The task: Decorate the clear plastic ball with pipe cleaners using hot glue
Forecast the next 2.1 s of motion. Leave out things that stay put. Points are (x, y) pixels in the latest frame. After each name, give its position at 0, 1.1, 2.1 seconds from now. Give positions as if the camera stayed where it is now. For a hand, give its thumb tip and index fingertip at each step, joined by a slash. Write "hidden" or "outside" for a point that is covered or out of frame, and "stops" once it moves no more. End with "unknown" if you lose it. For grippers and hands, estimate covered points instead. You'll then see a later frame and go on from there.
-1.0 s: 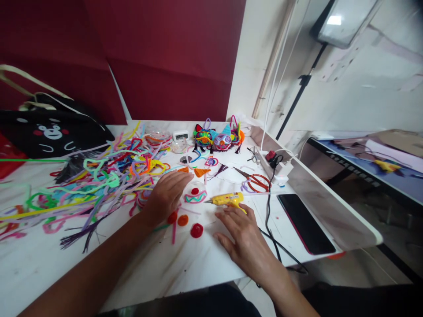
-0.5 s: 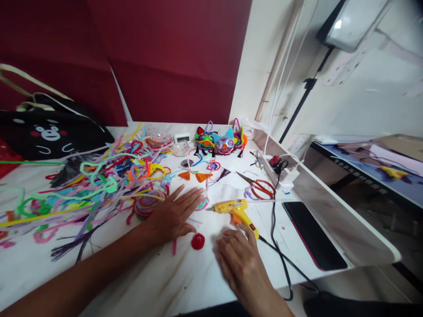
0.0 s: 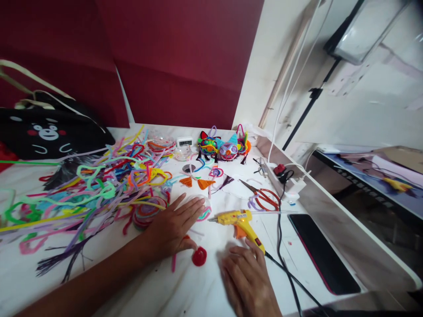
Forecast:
clear plastic ball half with red nose and green zigzag: (202, 210) (182, 209) (198, 205)
left hand: (198, 253)/(207, 207) (168, 197)/(173, 195) (166, 200)/(172, 195)
right hand: (229, 270)/(221, 267) (197, 218)/(191, 205) (197, 220)/(192, 189)

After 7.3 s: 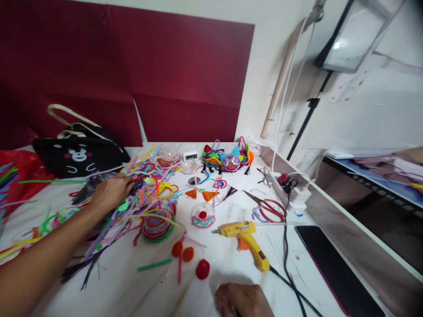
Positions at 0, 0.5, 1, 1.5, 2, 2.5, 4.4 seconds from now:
red pipe cleaner: (134, 181) (121, 173) (105, 163) (105, 176) (114, 182) (122, 187) hidden
right hand: (224, 296)/(218, 303) (225, 300)/(219, 308) (219, 294)/(218, 304) (221, 299)/(216, 306) (149, 247)/(146, 252) (148, 194)/(148, 201) (162, 162)/(163, 163)

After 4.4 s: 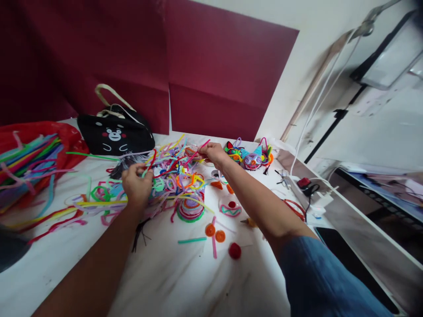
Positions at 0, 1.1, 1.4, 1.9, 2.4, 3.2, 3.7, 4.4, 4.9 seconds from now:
short pink pipe cleaner: (203, 146) (234, 198) stops
right hand: (198, 150)/(199, 152) (249, 201)/(246, 203) (247, 202)/(244, 204) (244, 205)/(242, 206) (243, 205)/(240, 206) (245, 205)/(240, 206) stops

